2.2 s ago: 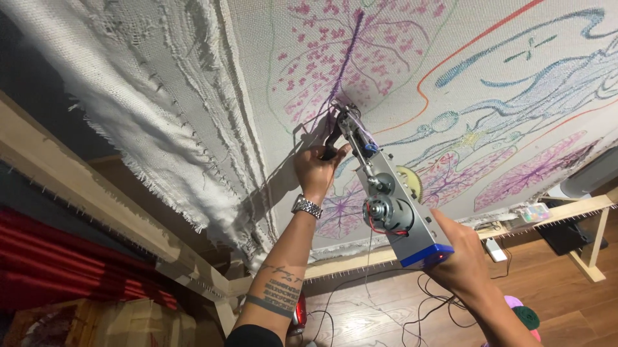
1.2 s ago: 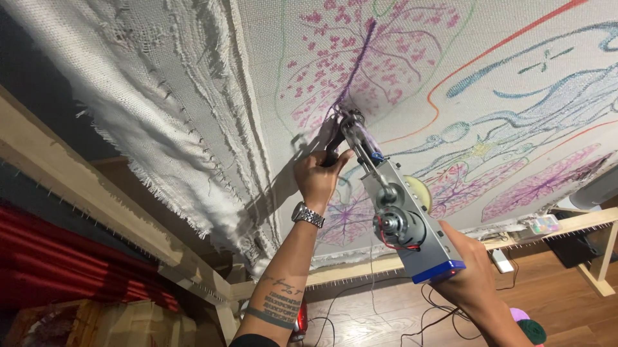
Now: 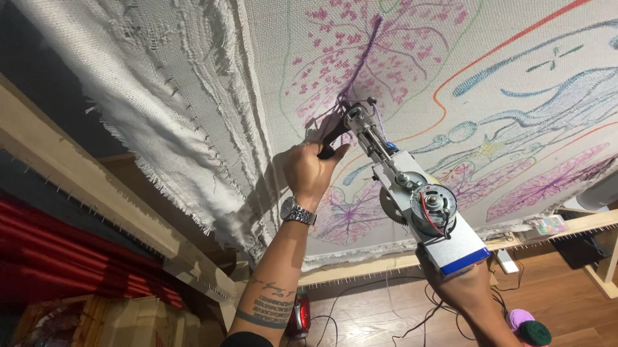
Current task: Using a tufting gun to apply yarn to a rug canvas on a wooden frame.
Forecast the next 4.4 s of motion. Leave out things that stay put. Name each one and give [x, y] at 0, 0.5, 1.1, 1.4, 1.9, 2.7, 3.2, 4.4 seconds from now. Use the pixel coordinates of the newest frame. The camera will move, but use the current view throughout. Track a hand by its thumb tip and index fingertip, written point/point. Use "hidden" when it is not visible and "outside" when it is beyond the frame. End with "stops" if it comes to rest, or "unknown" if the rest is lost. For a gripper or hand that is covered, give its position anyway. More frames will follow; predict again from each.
silver and blue tufting gun: [412, 195] [415, 195] [419, 196] [421, 191] [425, 187] [434, 185] [500, 225] [567, 282]
left hand: [350, 147]/[328, 159] [349, 146]/[324, 161] [348, 143]/[322, 158] [349, 138]/[323, 156] [350, 130]/[321, 143] [355, 123]/[321, 141] [427, 189]/[428, 177] [391, 122]/[375, 111]
right hand: [423, 254]/[427, 234] [413, 253]/[416, 232] [415, 252]/[417, 229] [415, 252]/[416, 231] [410, 249]/[408, 230] [413, 250]/[414, 226] [491, 304]/[489, 292] outside

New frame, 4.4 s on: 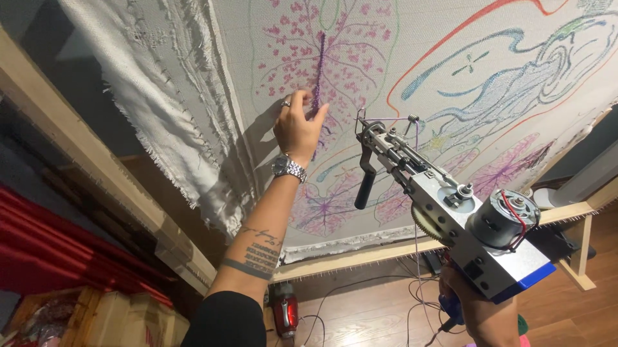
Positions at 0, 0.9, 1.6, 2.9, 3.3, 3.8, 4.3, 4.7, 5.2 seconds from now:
silver and blue tufting gun: [448, 209] [457, 210] [455, 208] [450, 209] [445, 210] [448, 209] [447, 214] [452, 208] [460, 220]
left hand: [323, 105]/[310, 96] [317, 95]/[316, 93] [319, 94]/[316, 92] [300, 80]/[303, 80] [323, 94]/[313, 97] [324, 103]/[315, 91] [324, 125]/[308, 110] [378, 210]/[379, 189] [397, 221]/[399, 219]
right hand: [447, 271]/[451, 259] [460, 276]/[463, 256] [459, 277]/[461, 250] [456, 279]/[464, 260] [454, 279]/[461, 270] [456, 277]/[463, 266] [458, 283]/[465, 264] [473, 271]/[473, 259] [491, 279]/[486, 268]

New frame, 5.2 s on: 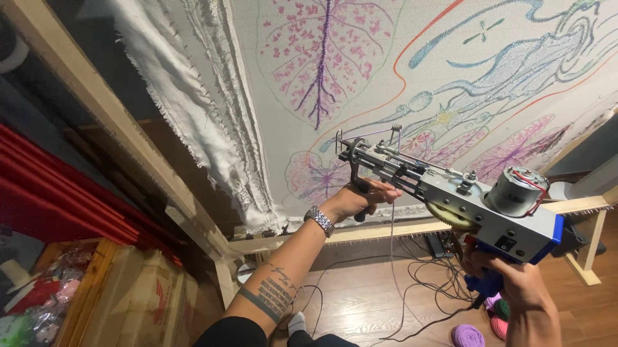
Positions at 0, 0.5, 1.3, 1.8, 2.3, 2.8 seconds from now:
silver and blue tufting gun: [459, 200] [457, 204] [450, 194] [461, 205] [461, 207] [462, 212]
left hand: [394, 194]/[397, 194] [392, 196]/[394, 196] [386, 180]/[388, 185] [390, 185]/[391, 191] [391, 184]/[391, 195] [393, 193]/[397, 192]
right hand: [485, 261]/[481, 250] [483, 270]/[481, 254] [470, 260]/[472, 240] [488, 278]/[490, 264] [489, 278]/[490, 264] [492, 283]/[493, 263]

